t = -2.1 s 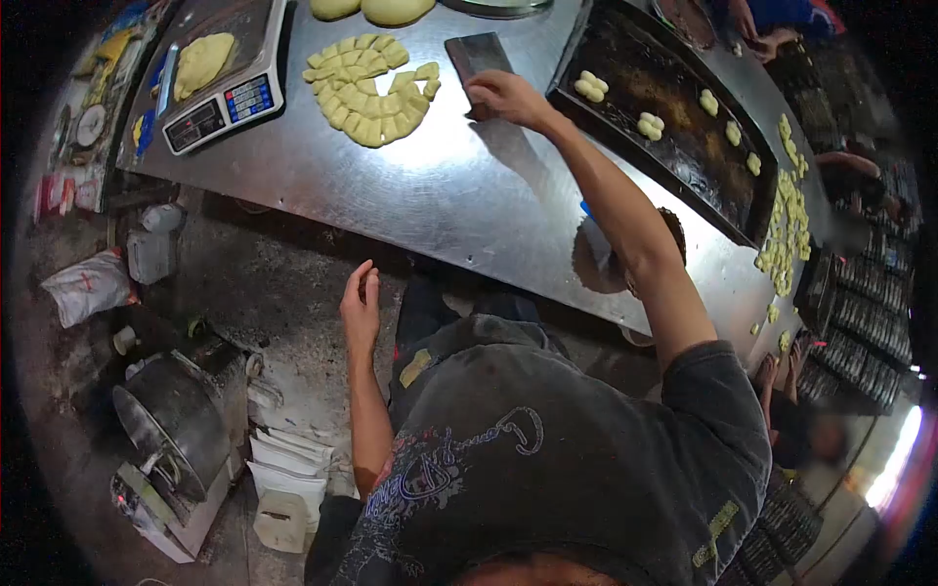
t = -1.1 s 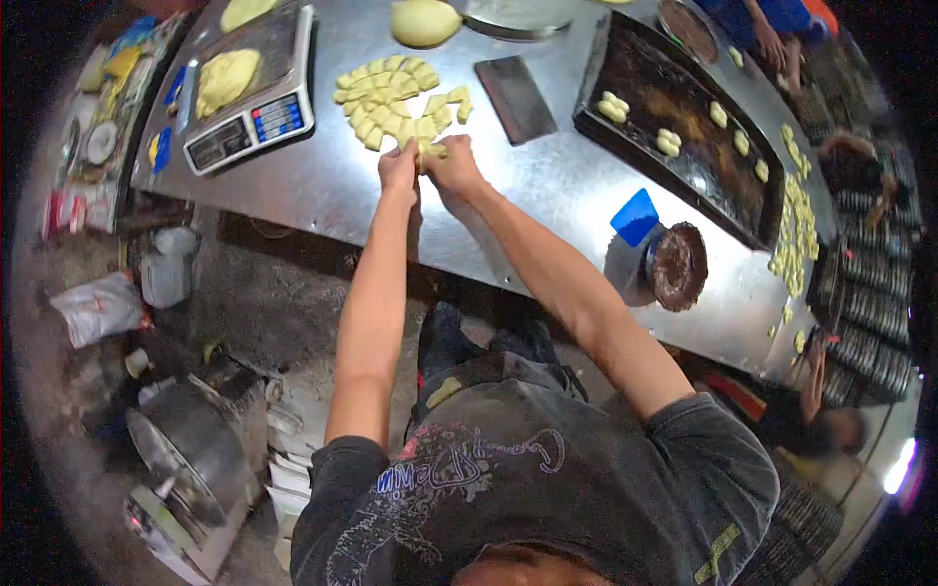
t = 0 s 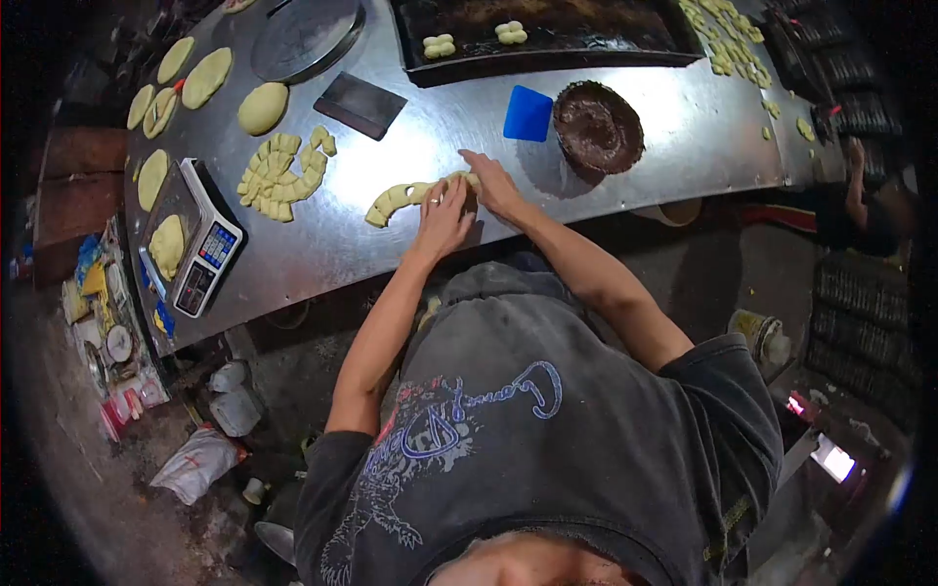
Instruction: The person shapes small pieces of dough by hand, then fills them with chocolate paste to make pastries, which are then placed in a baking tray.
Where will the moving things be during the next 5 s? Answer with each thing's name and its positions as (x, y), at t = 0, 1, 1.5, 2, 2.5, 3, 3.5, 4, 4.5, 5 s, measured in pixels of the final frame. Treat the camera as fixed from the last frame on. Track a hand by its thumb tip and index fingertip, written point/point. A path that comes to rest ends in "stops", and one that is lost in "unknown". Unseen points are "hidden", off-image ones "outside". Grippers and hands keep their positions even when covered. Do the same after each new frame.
small dough piece: (472, 182) (556, 160) (597, 152) (586, 153) (483, 174) (436, 180) (492, 177) (475, 158) (454, 172) (444, 200)
left hand: (469, 214)/(465, 180) (626, 138)/(619, 108) (548, 126)/(570, 150) (548, 130)/(551, 143) (456, 170)/(468, 169) (400, 197)/(409, 177) (493, 186)/(485, 158) (466, 127)/(453, 112) (424, 167)/(433, 145) (386, 186)/(447, 196)
right hand: (471, 185)/(464, 163) (587, 137)/(578, 129) (609, 133)/(610, 132) (599, 122)/(593, 130) (498, 147)/(489, 156) (458, 195)/(444, 169) (505, 171)/(500, 176) (487, 163)/(484, 150) (427, 151)/(439, 147) (426, 200)/(427, 182)

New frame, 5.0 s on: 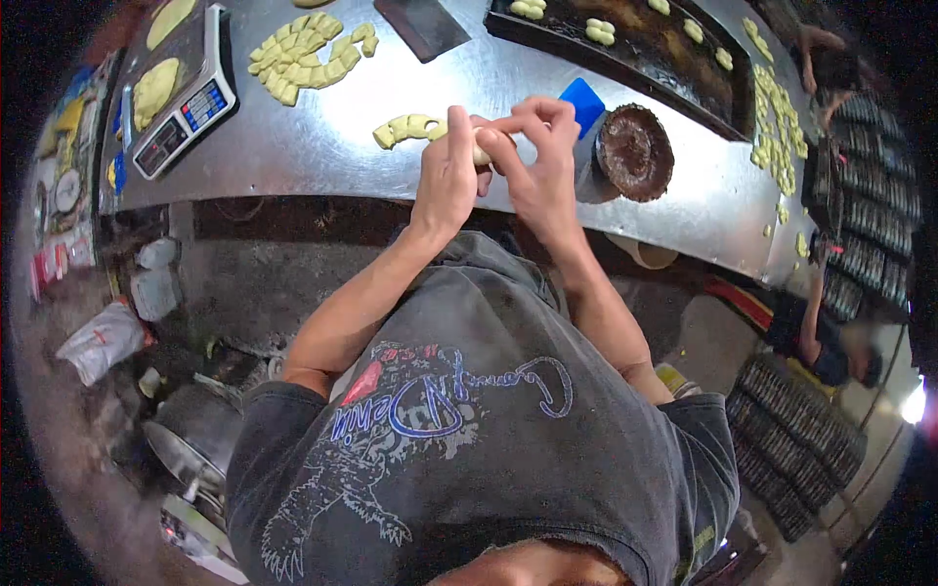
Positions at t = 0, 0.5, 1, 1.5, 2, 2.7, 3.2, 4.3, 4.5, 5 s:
small dough piece: (481, 151) (490, 184) (504, 98) stops
small dough piece: hidden hidden (476, 137) (562, 237) (615, 138) (618, 161) (636, 156) (527, 157) (539, 159) (583, 159)
left hand: (455, 108)/(502, 149) (472, 152)/(486, 163) (464, 160)/(461, 143) (469, 180)/(469, 149) (632, 114)/(635, 78) (590, 124)/(579, 143) (612, 129)/(620, 150) (526, 160)/(530, 126) (545, 141)/(545, 114) (585, 143)/(595, 140)
right hand: (484, 143)/(495, 126) (499, 187)/(507, 162) (485, 147)/(477, 122) (555, 232)/(553, 226) (609, 145)/(614, 131) (622, 171)/(620, 167) (657, 144)/(643, 141) (542, 160)/(530, 150) (546, 169)/(548, 159) (586, 142)/(580, 145)

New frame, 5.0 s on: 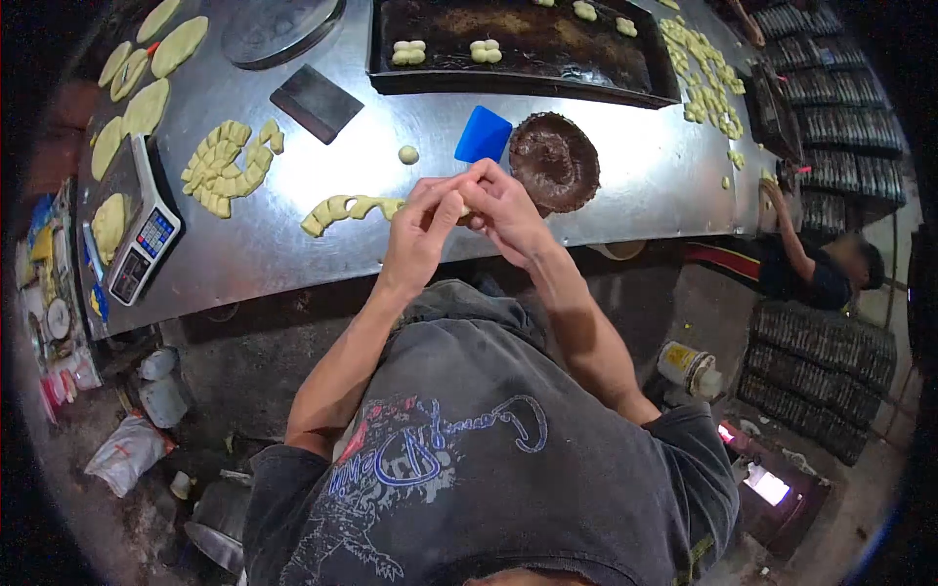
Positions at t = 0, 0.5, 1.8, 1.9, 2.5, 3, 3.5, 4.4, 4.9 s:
small dough piece: (463, 207) (353, 184) (297, 213) (297, 214) (357, 222) (382, 221) (403, 220) (407, 162) (412, 163)
left hand: (452, 195)/(469, 183) (338, 182)/(355, 164) (270, 213)/(293, 192) (268, 217)/(292, 193) (336, 220)/(356, 192) (376, 217)/(386, 190) (377, 192)/(422, 211) (278, 286)/(288, 272) (377, 235)/(371, 205)
right hand: (462, 188)/(463, 191) (639, 559)/outside unknown

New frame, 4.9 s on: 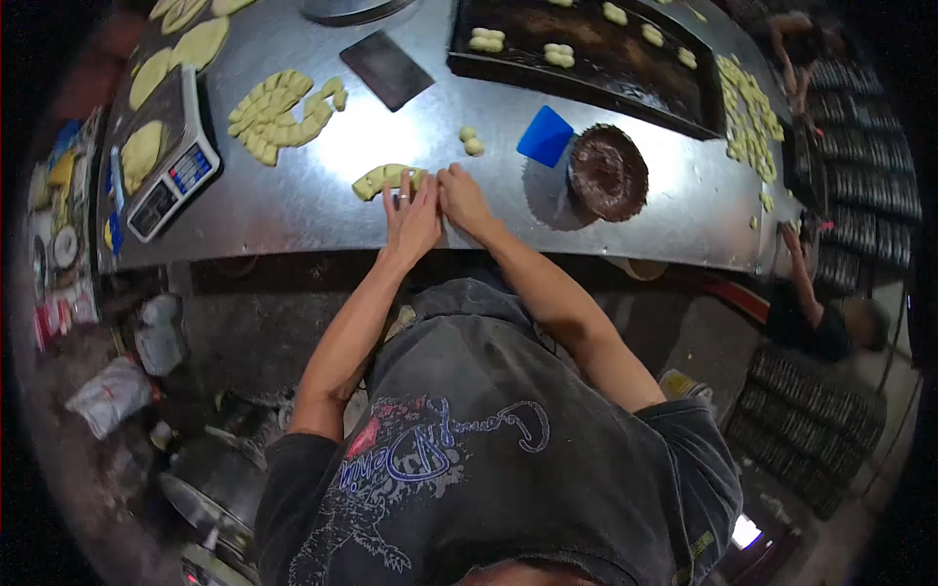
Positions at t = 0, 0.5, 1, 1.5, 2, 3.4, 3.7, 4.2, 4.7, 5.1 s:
small dough piece: hidden (524, 189) (606, 217) (581, 181) (551, 158) (527, 167) (549, 146) (522, 183) (485, 144) (488, 141)
left hand: (432, 210)/(432, 179) (516, 137)/(529, 129) (642, 232)/(645, 192) (563, 156)/(556, 170) (535, 149)/(544, 158) (533, 143)/(541, 157) (564, 141)/(563, 123) (511, 151)/(537, 175) (413, 203)/(407, 193) (373, 221)/(373, 208)
right hand: (443, 188)/(443, 186) (544, 199)/(542, 177) (630, 199)/(616, 193) (589, 177)/(585, 179) (584, 149)/(564, 145) (540, 170)/(547, 165) (565, 141)/(562, 141) (526, 151)/(521, 154) (482, 146)/(487, 130) (400, 188)/(405, 163)

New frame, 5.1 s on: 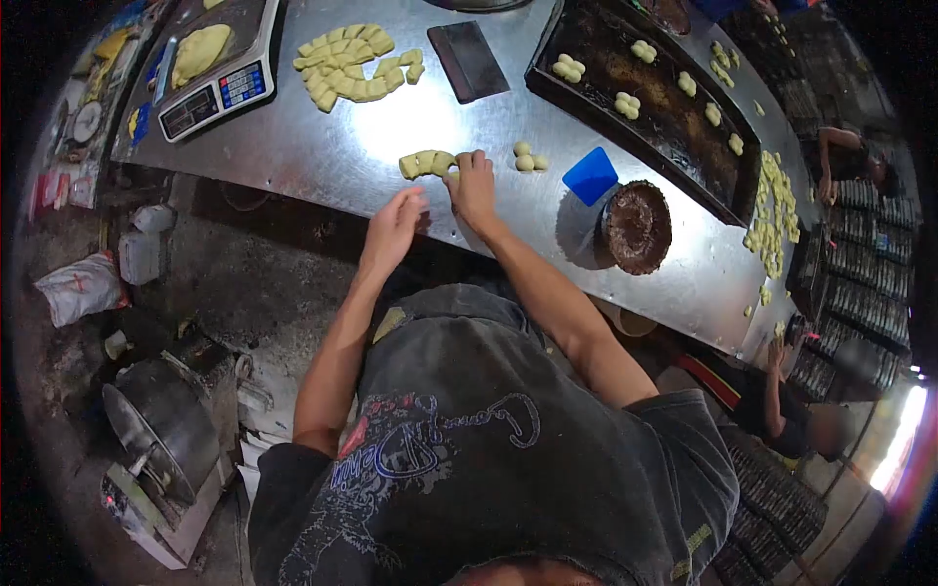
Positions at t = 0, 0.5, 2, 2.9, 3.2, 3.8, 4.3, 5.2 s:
small dough piece: (454, 176) (531, 249) (619, 224) (542, 167) (561, 157) (553, 177) (570, 153) (548, 144)
left hand: (418, 200)/(420, 188) (496, 176)/(494, 158) (615, 201)/(604, 210) (534, 149)/(542, 141) (570, 176)/(569, 144) (576, 160)/(581, 136) (583, 144)/(596, 141) (561, 100)/(575, 126)
right hand: (447, 178)/(459, 155) (538, 232)/(530, 238) (650, 217)/(638, 215) (589, 172)/(575, 158) (590, 179)/(591, 159) (581, 183)/(577, 180) (593, 144)/(591, 148) (562, 116)/(565, 111)

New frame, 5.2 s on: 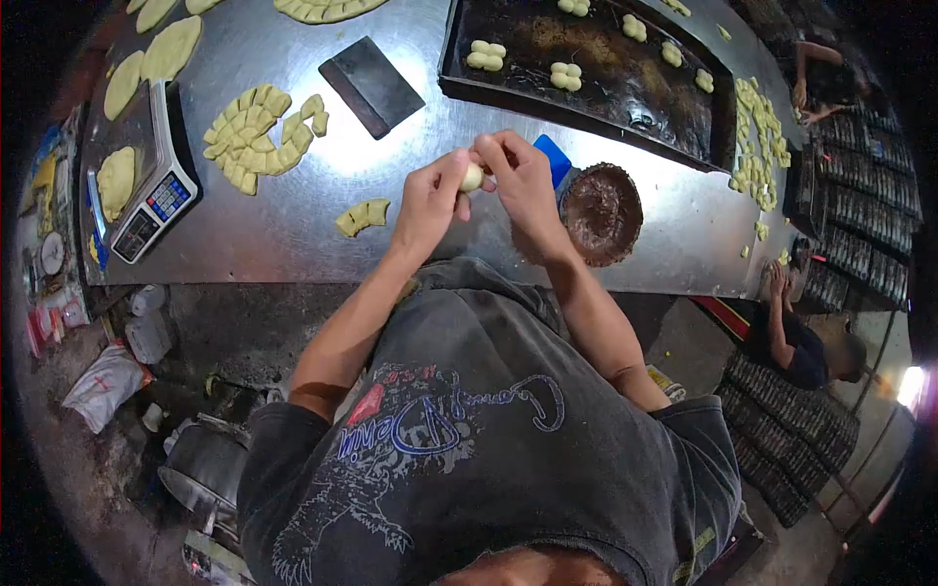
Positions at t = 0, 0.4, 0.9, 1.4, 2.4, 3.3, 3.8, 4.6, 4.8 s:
strip of scored dough: (362, 215) (362, 215) (362, 215) (362, 215) (362, 215) (354, 225) stops
small dough piece: (454, 168) (454, 168) (469, 174) (455, 188) hidden (629, 89) stops
small dough piece: (460, 183) (460, 183) (472, 186) (458, 202) hidden (627, 99) stops
small dough piece: (471, 177) (492, 135) (479, 176) hidden hidden (641, 96) stops
small dough piece: hidden hidden hidden hidden hidden (489, 275) (508, 274) hidden hidden
left hand: (457, 150)/(488, 165) (439, 165)/(420, 141) (461, 190)/(460, 166) (371, 247)/(369, 232) (403, 266)/(401, 256) (364, 234)/(360, 215) (459, 244)/(473, 236) (339, 385)/(333, 384) (348, 385)/(344, 380)
right hand: (468, 158)/(475, 143) (483, 147)/(488, 125) (469, 191)/(460, 161) (451, 196)/(447, 183) (618, 69)/(646, 65) (486, 274)/(482, 262) (510, 277)/(499, 260) (486, 349)/(493, 334) (535, 386)/(546, 385)

